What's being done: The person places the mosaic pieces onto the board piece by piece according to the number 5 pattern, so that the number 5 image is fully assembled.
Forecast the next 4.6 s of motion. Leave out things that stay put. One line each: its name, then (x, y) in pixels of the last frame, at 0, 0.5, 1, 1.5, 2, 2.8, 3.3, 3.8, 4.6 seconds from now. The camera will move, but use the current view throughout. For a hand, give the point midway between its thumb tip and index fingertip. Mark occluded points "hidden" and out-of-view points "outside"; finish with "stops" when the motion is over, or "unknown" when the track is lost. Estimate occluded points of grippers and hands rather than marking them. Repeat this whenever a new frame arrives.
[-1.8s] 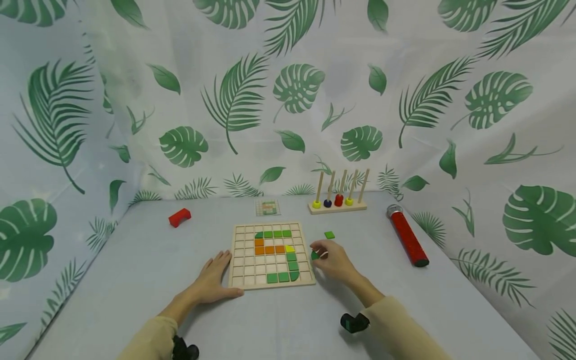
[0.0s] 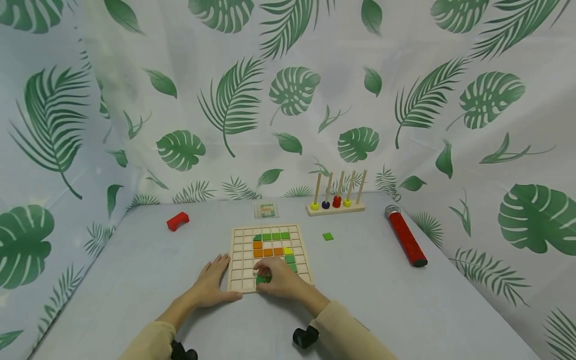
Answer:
right hand: (264, 279) (266, 280) (267, 277) (265, 278) (266, 278) (295, 246) (319, 237) (335, 236) (341, 235)

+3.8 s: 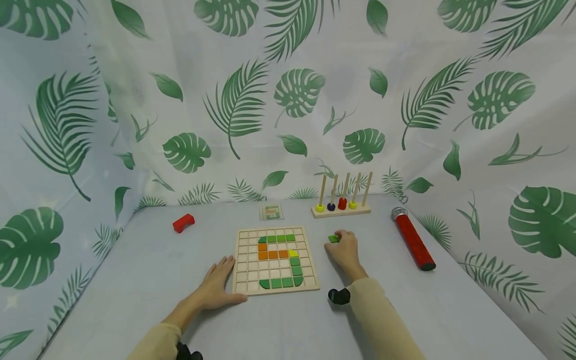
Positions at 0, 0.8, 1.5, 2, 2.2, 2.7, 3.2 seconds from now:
light green square mosaic tile: (333, 239) (333, 239) (326, 242) (298, 248) (288, 251) (267, 267) (264, 274)
right hand: (340, 239) (346, 237) (339, 240) (311, 245) (301, 248) (281, 262) (276, 271)

